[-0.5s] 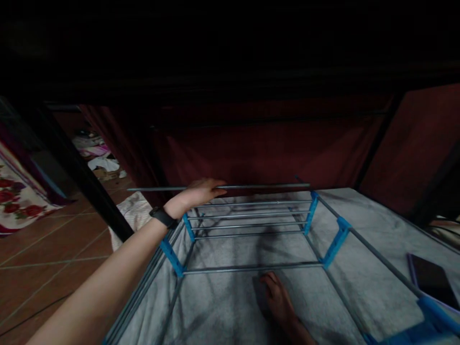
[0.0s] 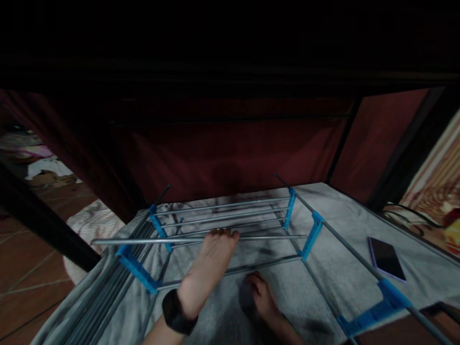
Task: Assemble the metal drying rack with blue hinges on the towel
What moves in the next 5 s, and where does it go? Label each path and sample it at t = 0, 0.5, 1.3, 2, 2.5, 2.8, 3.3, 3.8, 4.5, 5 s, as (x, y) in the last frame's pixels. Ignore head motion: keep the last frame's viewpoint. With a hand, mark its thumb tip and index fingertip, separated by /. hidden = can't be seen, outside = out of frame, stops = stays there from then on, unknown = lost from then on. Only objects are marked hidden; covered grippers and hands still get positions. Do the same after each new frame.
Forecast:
gray metal rod: (212, 239) (235, 276) (239, 277) (229, 275) (233, 278) (231, 271) (227, 273) (226, 268) (232, 266) (234, 266)
left hand: (225, 245)/(236, 240) (221, 285)/(237, 277) (233, 282)/(241, 279) (224, 281)/(232, 278) (214, 285)/(222, 283) (212, 280)/(225, 275) (213, 279)/(220, 274) (214, 276)/(220, 272) (178, 283)/(182, 280) (133, 283)/(148, 276)
right hand: (247, 285)/(244, 285) (277, 276)/(277, 273) (293, 254)/(293, 256) (295, 252)/(297, 256) (299, 258)/(300, 257) unknown

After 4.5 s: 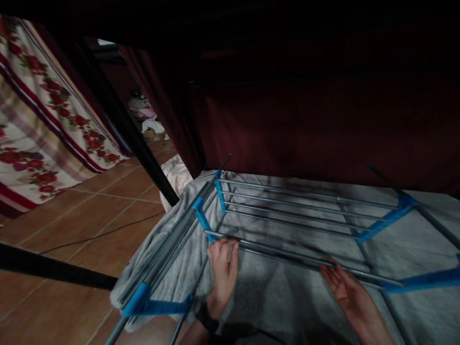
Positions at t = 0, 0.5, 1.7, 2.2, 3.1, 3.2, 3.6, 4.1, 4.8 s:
left hand: (233, 246)/(236, 244) (200, 229)/(208, 227) (194, 220)/(211, 230) (194, 219)/(210, 230) (193, 218)/(209, 228) (193, 219)/(208, 228) (194, 218)/(206, 227) (198, 215)/(203, 229) unknown
right hand: (334, 265)/(332, 262) (334, 264)/(331, 262) (331, 264)/(327, 261) (276, 267)/(271, 268) (216, 243)/(214, 236) (216, 243)/(213, 236) (214, 240)/(211, 238) (208, 233)/(211, 232) (205, 230)/(211, 232)

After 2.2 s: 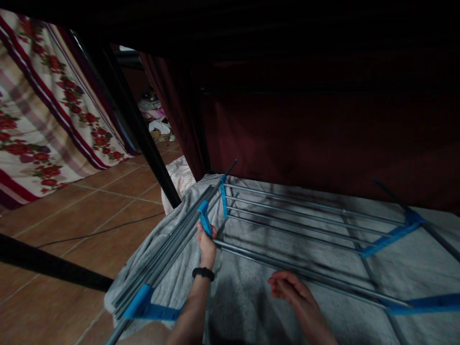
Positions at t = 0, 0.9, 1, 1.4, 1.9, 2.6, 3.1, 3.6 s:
right hand: (279, 278)/(273, 278) (217, 248)/(215, 241) (217, 248)/(214, 241) (216, 245)/(212, 243) (210, 237)/(213, 237) (208, 234)/(213, 236) (213, 236)/(213, 236) unknown

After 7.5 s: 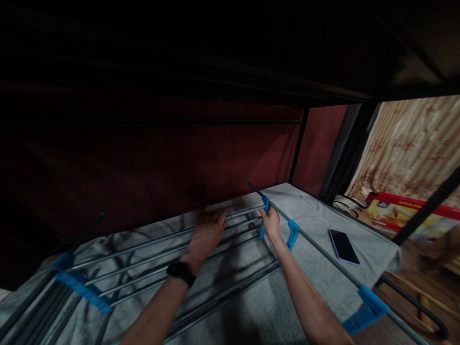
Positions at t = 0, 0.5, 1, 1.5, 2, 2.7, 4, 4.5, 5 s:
gray metal rod: (219, 299) (219, 299) (219, 299) (219, 299) (219, 299) (219, 299) (219, 299) (211, 310) (211, 308)
left hand: (221, 226)/(227, 217) (220, 224)/(226, 218) (218, 225)/(226, 217) (218, 225)/(225, 220) (220, 228)/(223, 218) (207, 232)/(206, 230) unknown
right hand: (261, 209)/(262, 206) (264, 208)/(262, 208) (264, 208)/(263, 209) (264, 208)/(263, 211) (263, 209)/(263, 213) (264, 211)/(265, 217) unknown

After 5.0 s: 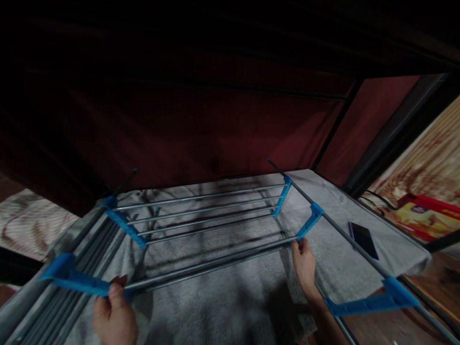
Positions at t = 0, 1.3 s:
gray metal rod: (224, 262) (222, 243)
right hand: (295, 242)/(294, 241) (285, 227)/(285, 226)

